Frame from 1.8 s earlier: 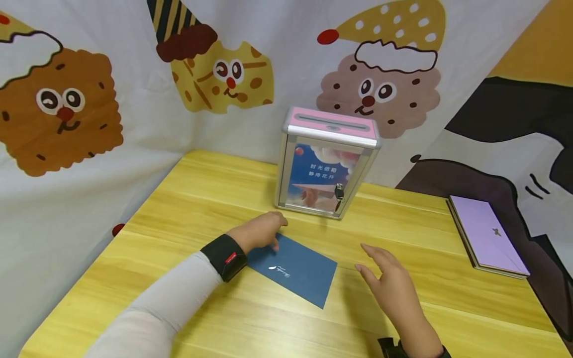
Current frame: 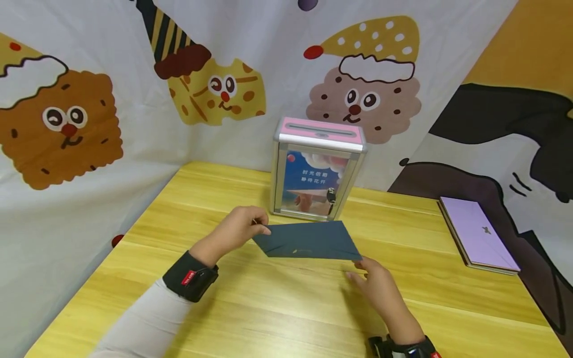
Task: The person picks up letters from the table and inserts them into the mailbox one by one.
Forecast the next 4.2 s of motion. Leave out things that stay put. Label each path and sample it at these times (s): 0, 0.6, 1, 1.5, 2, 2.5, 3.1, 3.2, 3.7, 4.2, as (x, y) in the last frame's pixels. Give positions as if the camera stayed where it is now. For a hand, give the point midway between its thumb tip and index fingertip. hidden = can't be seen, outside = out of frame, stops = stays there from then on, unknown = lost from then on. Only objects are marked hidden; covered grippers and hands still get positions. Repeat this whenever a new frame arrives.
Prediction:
blue envelope: (307, 241) (336, 208) (330, 199) (339, 165) (340, 125) (335, 108) (332, 106) (332, 109) (329, 117) (324, 122)
left hand: (269, 233) (291, 216) (296, 199) (300, 145) (303, 122) (308, 119) (310, 110) (310, 113) (306, 122) (310, 115)
right hand: (352, 267) (333, 237) (343, 216) (357, 151) (355, 124) (352, 121) (348, 129) (350, 128) (361, 111) (354, 113)

